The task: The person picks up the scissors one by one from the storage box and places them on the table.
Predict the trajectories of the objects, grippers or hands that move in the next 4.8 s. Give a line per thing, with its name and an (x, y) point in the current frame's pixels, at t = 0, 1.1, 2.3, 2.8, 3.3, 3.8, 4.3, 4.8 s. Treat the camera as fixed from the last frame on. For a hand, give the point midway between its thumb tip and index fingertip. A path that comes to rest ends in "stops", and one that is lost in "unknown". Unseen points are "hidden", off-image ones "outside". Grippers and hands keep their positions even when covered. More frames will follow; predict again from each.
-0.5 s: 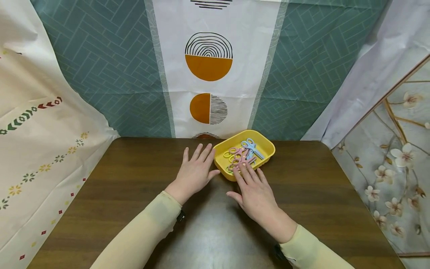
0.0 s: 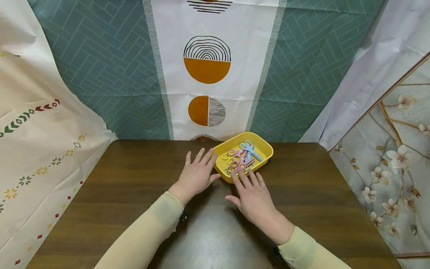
yellow storage box: (243, 157) (239, 157) (231, 159) (228, 160) (225, 162) (225, 164) (225, 166) (225, 167)
left hand: (217, 165) (215, 171) (215, 183) (216, 190) (218, 195) (220, 197) (219, 198) (218, 201)
right hand: (227, 185) (228, 187) (234, 189) (238, 187) (238, 186) (240, 186) (240, 189) (238, 191)

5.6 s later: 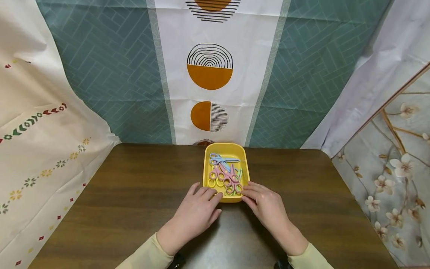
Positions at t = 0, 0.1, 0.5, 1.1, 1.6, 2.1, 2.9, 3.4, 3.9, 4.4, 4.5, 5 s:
pink scissors: (217, 171) (217, 171) (217, 171) hidden hidden hidden hidden hidden hidden hidden hidden (226, 178)
left hand: (219, 203) (219, 200) (218, 186) (220, 180) stops

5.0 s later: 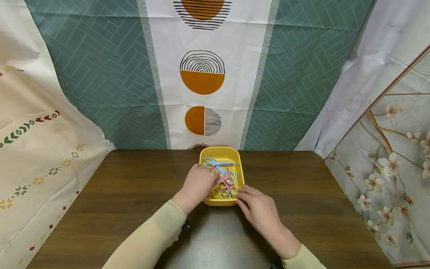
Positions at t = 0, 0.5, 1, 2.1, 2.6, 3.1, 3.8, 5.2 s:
pink scissors: (218, 179) (213, 176) (203, 173) (182, 179) (179, 184) (179, 188) stops
left hand: (216, 181) (214, 181) (203, 180) (182, 184) (181, 191) (178, 199) (177, 199) (183, 205)

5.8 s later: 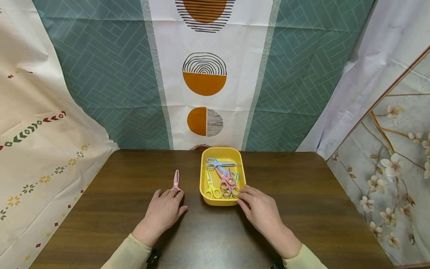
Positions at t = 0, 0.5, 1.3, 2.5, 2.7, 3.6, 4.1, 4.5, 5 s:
pink scissors: (176, 185) (169, 181) (160, 177) (143, 169) (139, 168) (128, 165) (124, 163) (122, 163) (120, 162)
left hand: (182, 202) (175, 197) (167, 191) (149, 183) (146, 182) (135, 177) (131, 175) (129, 173) (127, 173)

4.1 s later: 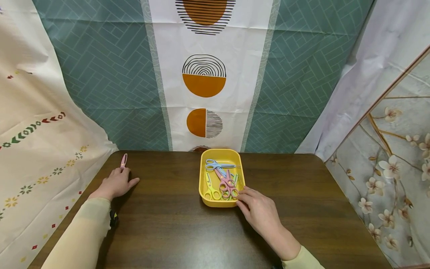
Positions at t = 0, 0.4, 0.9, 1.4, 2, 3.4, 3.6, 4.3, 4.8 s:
left hand: (130, 176) (128, 175) (126, 174) (126, 175) (125, 175) (143, 169) (149, 170) (166, 175) (180, 180)

